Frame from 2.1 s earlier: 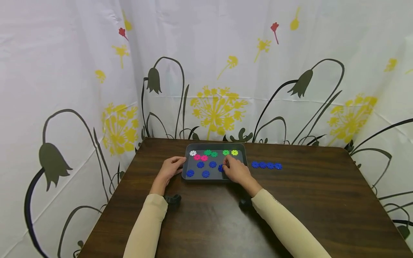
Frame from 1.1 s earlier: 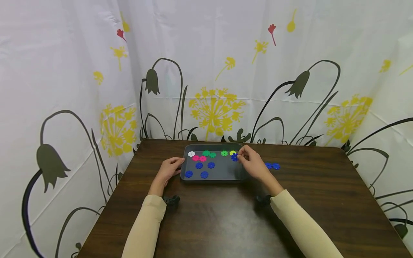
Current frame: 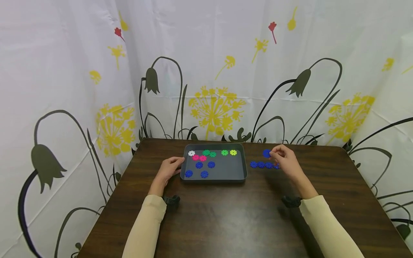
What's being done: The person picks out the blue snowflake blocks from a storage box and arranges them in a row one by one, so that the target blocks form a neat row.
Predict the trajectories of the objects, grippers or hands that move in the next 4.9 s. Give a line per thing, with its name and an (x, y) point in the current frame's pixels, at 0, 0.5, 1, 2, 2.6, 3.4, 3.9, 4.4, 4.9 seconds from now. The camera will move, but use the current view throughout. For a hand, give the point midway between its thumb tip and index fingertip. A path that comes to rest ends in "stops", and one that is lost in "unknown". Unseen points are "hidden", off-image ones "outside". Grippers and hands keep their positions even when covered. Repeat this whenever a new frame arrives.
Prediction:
blue snowflake block: (267, 153) (275, 154) (285, 158) (284, 165) stops
right hand: (261, 152) (269, 153) (279, 159) (278, 166) (274, 164) (223, 157) (207, 160) (204, 162) (202, 163)

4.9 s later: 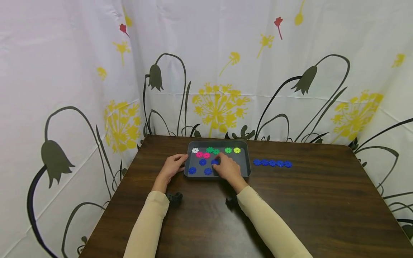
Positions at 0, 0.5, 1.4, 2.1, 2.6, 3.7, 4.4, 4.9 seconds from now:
blue snowflake block: (215, 163) (216, 163) (214, 164) (221, 160) (229, 158) (252, 156) (278, 156) (293, 160)
right hand: (206, 161) (208, 162) (208, 164) (215, 159) (223, 158) (247, 156) (272, 155) (287, 159)

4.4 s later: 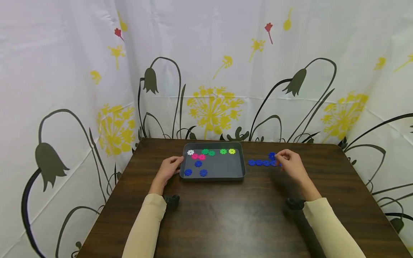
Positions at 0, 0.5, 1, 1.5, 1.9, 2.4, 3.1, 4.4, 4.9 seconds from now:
blue snowflake block: (272, 156) (286, 159) (292, 164) stops
right hand: (266, 155) (280, 158) (285, 163) (283, 163) (285, 161) (251, 151) (206, 163) (200, 169) (201, 170)

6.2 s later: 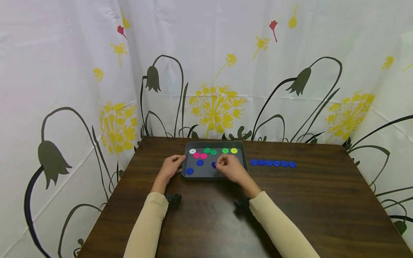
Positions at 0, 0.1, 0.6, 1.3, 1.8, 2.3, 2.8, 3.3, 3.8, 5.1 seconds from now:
blue snowflake block: (214, 165) (217, 163) (229, 161) (254, 156) (279, 153) (299, 158) (300, 164) stops
right hand: (209, 165) (211, 164) (224, 162) (248, 156) (274, 153) (292, 159) (293, 162) (294, 163) (295, 162) (200, 163)

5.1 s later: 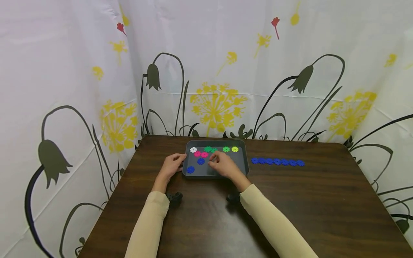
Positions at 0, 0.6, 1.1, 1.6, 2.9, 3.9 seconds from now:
blue snowflake block: (190, 170) (190, 170) (190, 169) (191, 169) (203, 160) (239, 148)
right hand: (201, 162) (185, 165) (183, 169) (185, 169) (199, 160) (235, 148)

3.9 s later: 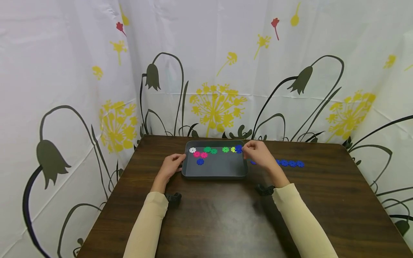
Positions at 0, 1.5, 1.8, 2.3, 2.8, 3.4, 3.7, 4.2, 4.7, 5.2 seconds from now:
blue snowflake block: (239, 148) (308, 160) (310, 163) stops
right hand: (234, 149) (302, 163) (303, 163) (301, 163) (292, 158) (233, 150) (210, 155) (196, 158) (191, 161) (193, 164)

